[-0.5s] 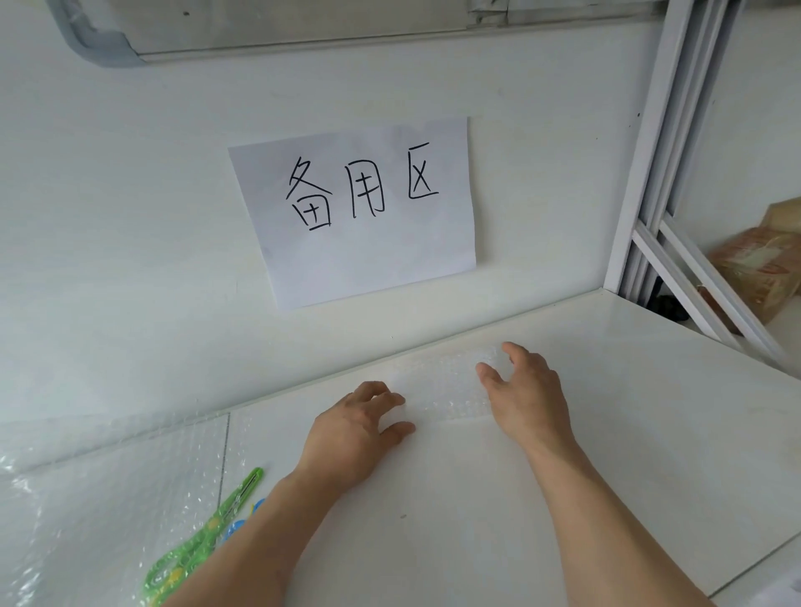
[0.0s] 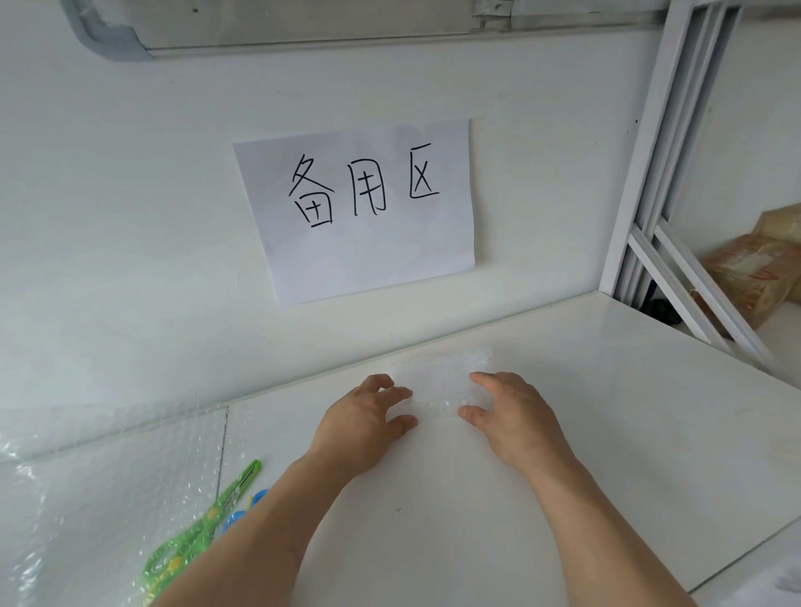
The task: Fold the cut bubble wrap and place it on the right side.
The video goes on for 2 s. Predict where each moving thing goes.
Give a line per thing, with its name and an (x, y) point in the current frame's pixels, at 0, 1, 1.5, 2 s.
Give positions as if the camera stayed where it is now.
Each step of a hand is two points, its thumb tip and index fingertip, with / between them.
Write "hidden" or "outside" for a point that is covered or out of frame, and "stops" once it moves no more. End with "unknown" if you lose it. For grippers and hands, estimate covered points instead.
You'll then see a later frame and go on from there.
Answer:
small folded bubble wrap piece: (438, 384) (395, 379) (396, 375) (387, 378)
left hand: (414, 411)/(411, 386) (379, 412)/(370, 394) (354, 374)/(333, 379) (364, 375)/(356, 361)
right hand: (462, 401)/(472, 368) (419, 396)/(431, 352) (438, 353)/(458, 356) (400, 362)/(411, 342)

